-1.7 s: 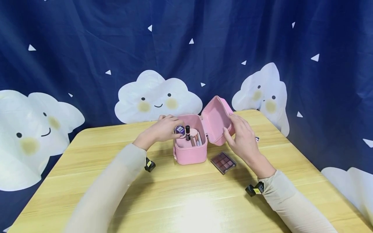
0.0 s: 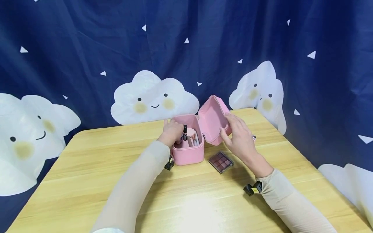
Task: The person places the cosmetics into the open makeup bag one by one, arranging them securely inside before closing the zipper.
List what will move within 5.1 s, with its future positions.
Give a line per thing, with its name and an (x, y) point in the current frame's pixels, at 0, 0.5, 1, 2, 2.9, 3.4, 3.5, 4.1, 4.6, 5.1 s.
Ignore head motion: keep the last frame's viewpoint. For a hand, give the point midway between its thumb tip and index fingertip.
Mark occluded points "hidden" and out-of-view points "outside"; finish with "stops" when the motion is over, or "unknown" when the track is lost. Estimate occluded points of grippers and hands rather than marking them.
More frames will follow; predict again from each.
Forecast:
pink makeup bag: (195, 138) (195, 138) (195, 138) (194, 138) (189, 140) (185, 140) (184, 141) (179, 143) stops
small purple bottle: (179, 140) (178, 140) (178, 140) (179, 140) (172, 144) (168, 147) (168, 148) hidden hidden hidden
left hand: (178, 139) (179, 136) (177, 132) (173, 146) (169, 155) (169, 161) (170, 162) (172, 167) (165, 162) (155, 160)
right hand: (223, 122) (223, 121) (223, 121) (224, 121) (221, 121) (208, 133) (202, 138) (178, 167) (181, 166) (191, 164)

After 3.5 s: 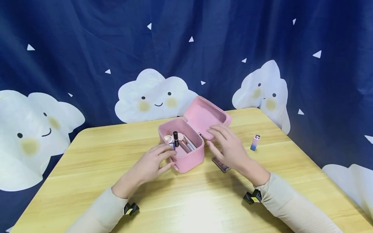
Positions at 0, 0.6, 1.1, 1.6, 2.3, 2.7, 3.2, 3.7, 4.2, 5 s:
pink makeup bag: (188, 140) (183, 142) (182, 142) (182, 143) (179, 145) (179, 147) (179, 148) (178, 147) (178, 149) (180, 150)
small purple bottle: (172, 146) hidden hidden hidden hidden hidden hidden hidden (191, 163) (199, 159)
left hand: (174, 160) (177, 165) (170, 160) (159, 158) (162, 169) (163, 171) (167, 171) (180, 172) (161, 155) (138, 146)
right hand: (207, 137) (182, 165) (185, 164) (195, 162) (204, 155) (205, 151) (208, 145) (188, 168) (190, 173) (201, 165)

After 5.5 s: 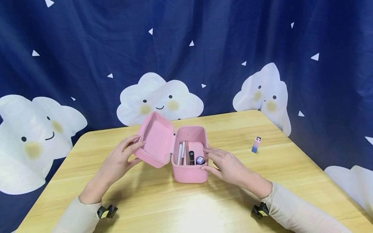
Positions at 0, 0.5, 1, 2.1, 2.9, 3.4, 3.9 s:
pink makeup bag: (182, 151) (173, 151) stops
small purple bottle: (200, 161) (192, 160) (188, 161) stops
pink and blue lip gloss tube: (256, 144) (256, 144) (256, 144) hidden (256, 144) (255, 144) (237, 140)
left hand: (141, 152) (132, 153) (129, 152) (137, 148) stops
right hand: (202, 165) (195, 164) (190, 164) (228, 140) (254, 137) (255, 140) (237, 137)

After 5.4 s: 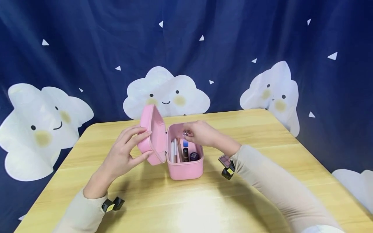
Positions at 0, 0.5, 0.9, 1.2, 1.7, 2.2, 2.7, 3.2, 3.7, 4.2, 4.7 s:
pink and blue lip gloss tube: (185, 140) (182, 143) (181, 145) (180, 146) (181, 150) (182, 154) stops
right hand: (182, 136) (179, 141) (177, 145) (177, 147) (177, 152) (178, 155) (178, 152) (189, 143) (208, 145) (220, 153) (224, 159)

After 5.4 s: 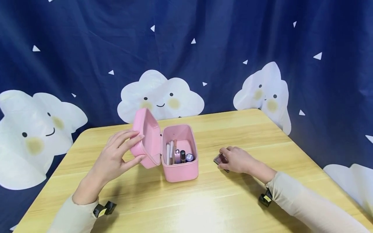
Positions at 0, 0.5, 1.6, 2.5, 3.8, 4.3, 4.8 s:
eyeshadow palette: (223, 161) (220, 150) (188, 136) (173, 136) (178, 144) stops
right hand: (219, 160) (216, 149) (184, 136) (168, 136) (180, 145) stops

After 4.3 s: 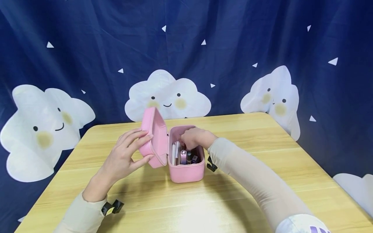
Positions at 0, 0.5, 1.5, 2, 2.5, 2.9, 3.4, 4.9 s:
left hand: (150, 147) (149, 147) (151, 147) (157, 145) (164, 143) (170, 142) (180, 143) (203, 160)
right hand: (186, 147) (185, 147) (185, 138) (196, 142) (199, 153) (200, 160) (202, 164) (208, 145)

